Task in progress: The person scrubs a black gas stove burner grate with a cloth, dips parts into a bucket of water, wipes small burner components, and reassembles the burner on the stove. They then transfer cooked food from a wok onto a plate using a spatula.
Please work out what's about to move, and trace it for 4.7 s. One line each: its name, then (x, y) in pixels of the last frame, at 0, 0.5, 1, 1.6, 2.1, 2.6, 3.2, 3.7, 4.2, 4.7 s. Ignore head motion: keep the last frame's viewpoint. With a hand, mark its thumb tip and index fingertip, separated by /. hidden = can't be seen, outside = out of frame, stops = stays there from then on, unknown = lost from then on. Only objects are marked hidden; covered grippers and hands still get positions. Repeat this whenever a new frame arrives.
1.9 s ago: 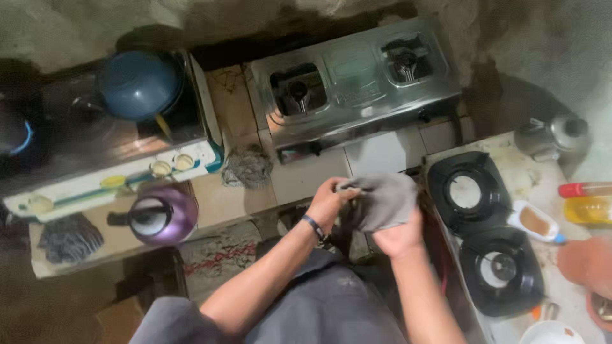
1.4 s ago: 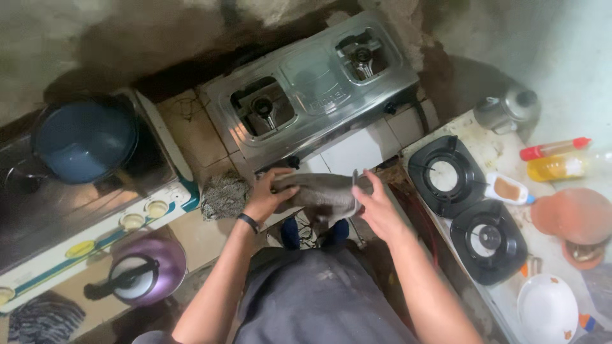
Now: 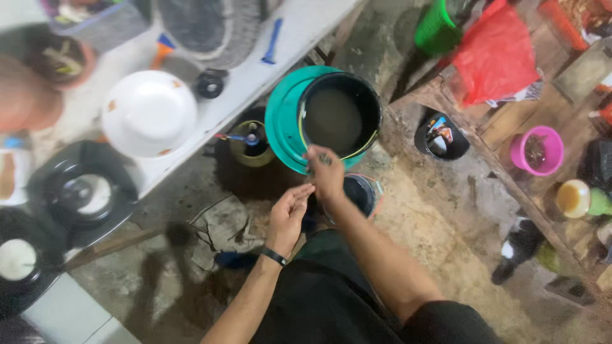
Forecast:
grey cloth: (320, 161) (380, 106) (355, 108) (254, 185) (191, 224) (190, 31) hidden hidden hidden hidden
small round black burner cap: (210, 83) (210, 83) (210, 83) (210, 83) (210, 83) (210, 83) (210, 83) (76, 257) outside outside
left hand: (304, 199)/(307, 188) (336, 148)/(335, 137) (317, 159)/(316, 151) (236, 179)/(237, 188) (133, 206)/(138, 210) (145, 125)/(134, 113) (179, 192)/(182, 193) (17, 336)/(13, 324) outside outside
right hand: (309, 149)/(307, 151) (387, 81)/(381, 104) (364, 104)/(368, 99) (261, 166)/(257, 163) (214, 217)/(212, 208) (224, 61)/(225, 58) (209, 143)/(212, 139) (76, 267)/(77, 261) outside outside

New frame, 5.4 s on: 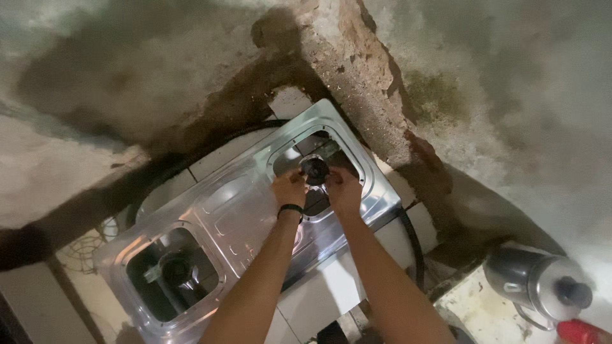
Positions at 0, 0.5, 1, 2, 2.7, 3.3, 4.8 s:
black square burner grate: outside outside outside outside (322, 177) (304, 172) (332, 137)
small round black burner cap: (315, 171) (318, 172) (331, 166) stops
left hand: (307, 175)/(304, 169) (306, 176)/(303, 171) (329, 218)/(325, 207) outside/(434, 337) (319, 235)/(311, 228) (304, 224)/(299, 216) outside
right hand: (329, 177)/(332, 171) (333, 176)/(334, 172) (341, 200)/(344, 194) outside (365, 199)/(368, 197) (339, 183)/(342, 180) outside

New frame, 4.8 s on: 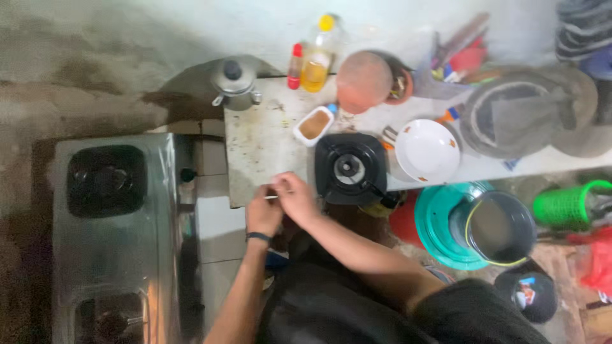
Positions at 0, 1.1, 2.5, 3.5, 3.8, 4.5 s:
small round black burner cap: (348, 166) (367, 190) (118, 341) (121, 330) stops
left hand: (278, 194)/(274, 187) (335, 190)/(326, 188) outside (245, 242)/(240, 237) (331, 188)/(325, 183) (327, 181)/(317, 181)
right hand: (278, 180)/(276, 179) (350, 185)/(349, 185) (141, 313)/(143, 308) (253, 234)/(254, 231) (366, 178)/(365, 177) (382, 180)/(387, 178)

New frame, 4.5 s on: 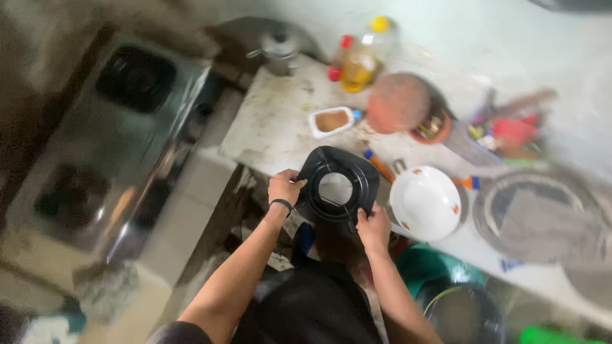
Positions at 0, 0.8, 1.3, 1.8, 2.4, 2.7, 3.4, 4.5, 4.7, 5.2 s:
black square burner grate: (336, 188) (100, 215) (92, 214) (86, 213) (46, 239) stops
blue plastic basin: outside outside outside outside outside outside outside outside outside (79, 223)
left hand: (304, 182)/(297, 178) (91, 245)/(87, 251) (96, 243)/(90, 246) (89, 239)/(85, 244) (88, 321)/(97, 317) outside outside outside outside (49, 271)/(46, 262)
right hand: (359, 210)/(367, 211) (127, 191)/(132, 181) (118, 188)/(119, 179) (126, 187)/(129, 178) (129, 272)/(129, 264) (53, 327)/(61, 328) outside outside outside/(0, 312) (142, 218)/(142, 216)

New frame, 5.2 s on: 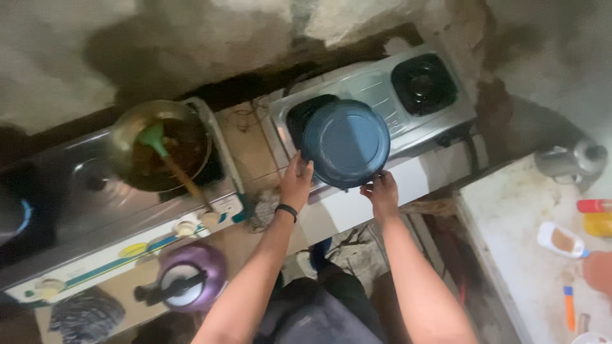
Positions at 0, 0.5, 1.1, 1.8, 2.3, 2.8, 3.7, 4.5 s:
blue plastic basin: (345, 143) (350, 134) (339, 138) (336, 131) (342, 118) stops
metal wok with food: (160, 145) (160, 145) (160, 145) (160, 145) (160, 145) (181, 148) (181, 148) (315, 187)
left hand: (312, 162)/(299, 150) (293, 141)/(328, 143) (314, 157)/(297, 155) (319, 158)/(308, 152) (216, 190)/(220, 190) (131, 171)/(130, 177) (124, 165)/(128, 174) (243, 171)/(244, 177)
right hand: (375, 175)/(371, 173) (391, 163)/(388, 156) (371, 162)/(378, 149) (365, 149)/(374, 139) (321, 140)/(322, 133) (237, 120)/(238, 121) (239, 121)/(242, 120) (388, 182)/(385, 180)

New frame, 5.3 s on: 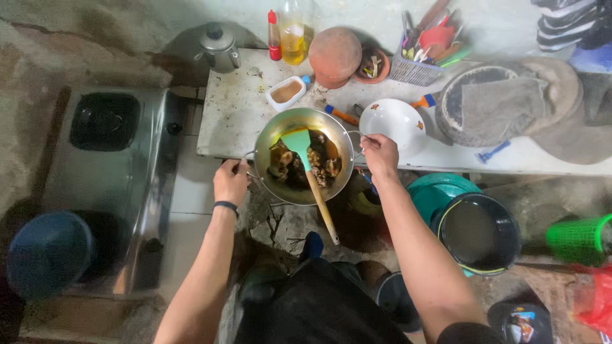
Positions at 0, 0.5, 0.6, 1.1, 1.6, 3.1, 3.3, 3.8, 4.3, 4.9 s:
metal wok with food: (303, 157) (308, 136) (307, 134) (306, 136) (304, 134) (363, 119) (371, 119) (378, 116) (375, 126) (372, 132)
green spatula with wooden handle: (313, 182) (313, 182) (313, 182) (319, 169) (359, 147) (418, 141) (426, 136) (412, 150) (431, 139) (438, 122)
left hand: (245, 161)/(242, 164) (258, 142)/(257, 149) (257, 140)/(257, 148) (282, 161)/(270, 159) (286, 170)/(279, 155) (330, 156)/(323, 139) (338, 157)/(330, 140) (342, 149)/(338, 131) (337, 156)/(334, 138) (334, 159)/(331, 143)
right hand: (362, 139)/(362, 140) (362, 129)/(363, 130) (361, 129)/(362, 130) (315, 168)/(331, 166) (352, 160)/(358, 147) (445, 136)/(448, 128) (453, 138)/(455, 126) (431, 140)/(430, 132) (454, 138)/(453, 127) (453, 121)/(456, 113)

